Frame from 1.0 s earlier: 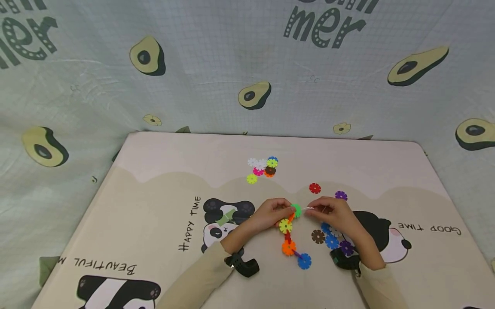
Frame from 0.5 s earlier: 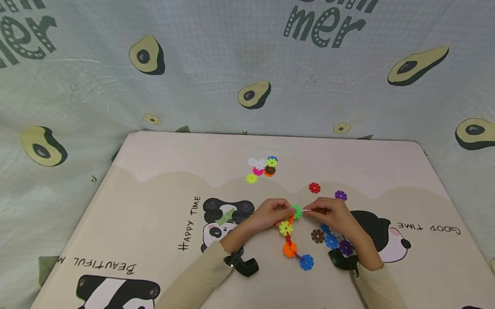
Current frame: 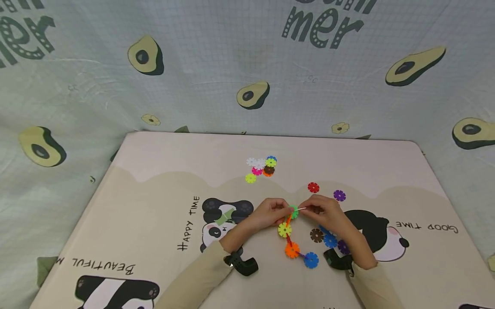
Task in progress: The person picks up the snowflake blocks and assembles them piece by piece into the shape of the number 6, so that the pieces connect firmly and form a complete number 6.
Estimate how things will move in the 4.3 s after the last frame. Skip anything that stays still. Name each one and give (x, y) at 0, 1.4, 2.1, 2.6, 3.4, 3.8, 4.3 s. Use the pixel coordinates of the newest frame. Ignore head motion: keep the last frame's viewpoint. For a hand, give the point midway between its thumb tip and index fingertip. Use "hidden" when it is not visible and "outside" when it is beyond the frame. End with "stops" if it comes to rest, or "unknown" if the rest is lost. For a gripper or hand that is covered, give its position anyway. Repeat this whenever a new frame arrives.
white snowflake block: hidden (336, 227) (331, 221) (318, 210) (310, 206) (307, 209) (304, 208)
right hand: (298, 211) (330, 228) (328, 222) (317, 211) (308, 207) (305, 210) (302, 209)

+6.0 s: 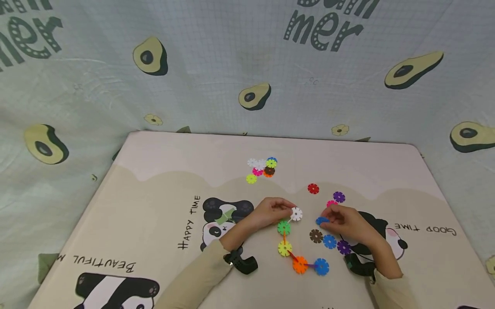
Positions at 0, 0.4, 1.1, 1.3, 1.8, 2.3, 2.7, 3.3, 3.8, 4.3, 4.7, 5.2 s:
blue snowflake block: (323, 221) (315, 218) (305, 216) (305, 214) (304, 214) (303, 216) (302, 216) (300, 216) (301, 217) (300, 214) stops
right hand: (319, 224) (314, 222) (304, 220) (303, 219) (300, 218) (298, 219) (297, 220) (297, 220) (297, 221) (300, 218) (311, 235) (311, 233)

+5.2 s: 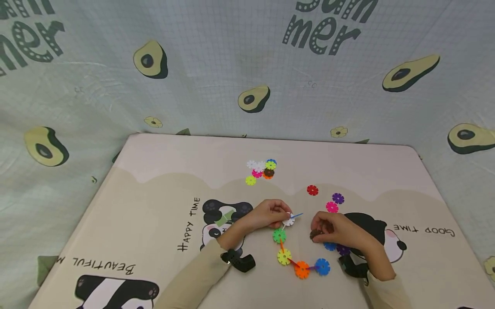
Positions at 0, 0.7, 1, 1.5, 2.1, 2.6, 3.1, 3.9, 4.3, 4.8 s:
brown snowflake block: (316, 234) (308, 214) (307, 213) (307, 214) (306, 216) (304, 214) (303, 218) (309, 213) (304, 215) (303, 214)
right hand: (310, 235) (305, 215) (305, 215) (305, 216) (304, 218) (301, 217) (300, 219) (307, 215) (303, 218) (301, 218)

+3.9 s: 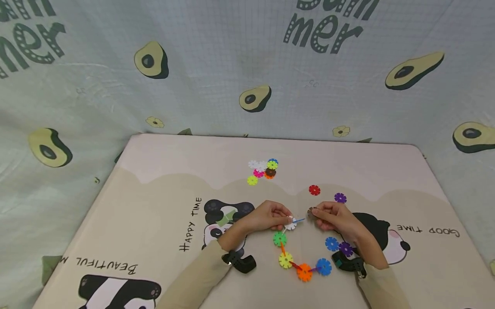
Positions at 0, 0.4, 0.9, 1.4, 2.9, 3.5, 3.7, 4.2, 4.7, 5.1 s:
pink snowflake block: (334, 205) (334, 205) (334, 205) (334, 205) (334, 205) (333, 204) (333, 206) (329, 211) (310, 209) (306, 213)
right hand: (310, 215) (305, 218) (303, 218) (307, 215) (304, 211) (327, 204) (330, 206) (327, 206) (307, 210) (303, 213)

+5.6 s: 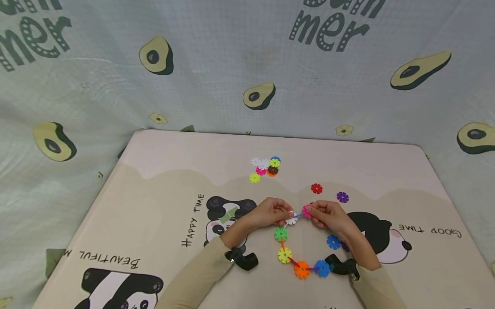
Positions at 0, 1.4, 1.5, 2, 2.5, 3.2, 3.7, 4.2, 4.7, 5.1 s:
multicolored snowflake block chain: (285, 255) (284, 256) (284, 256) (284, 256) (284, 256) (283, 256) (287, 260) (288, 265) stops
white snowflake block: (285, 226) (286, 227) (286, 227) (287, 227) (286, 228) (285, 228) (289, 230) (283, 236) stops
white snowflake block: (292, 219) (293, 219) (293, 219) (292, 220) (292, 220) (291, 220) (294, 221) (286, 225) stops
blue snowflake block: (333, 242) (333, 242) (333, 242) (333, 242) (333, 242) (333, 242) (333, 242) (333, 242) (333, 242) (328, 233)
right hand: (303, 211) (308, 210) (310, 208) (307, 208) (308, 216) (307, 217) (307, 215) (314, 223) (330, 244) (323, 235)

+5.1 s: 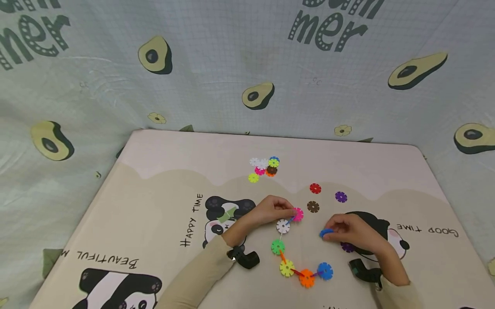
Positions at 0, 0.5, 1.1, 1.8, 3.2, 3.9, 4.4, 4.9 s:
blue snowflake block: (326, 233) (310, 216) (305, 215) (304, 216) stops
right hand: (322, 234) (309, 219) (303, 219) (304, 219) (302, 218) (300, 216) stops

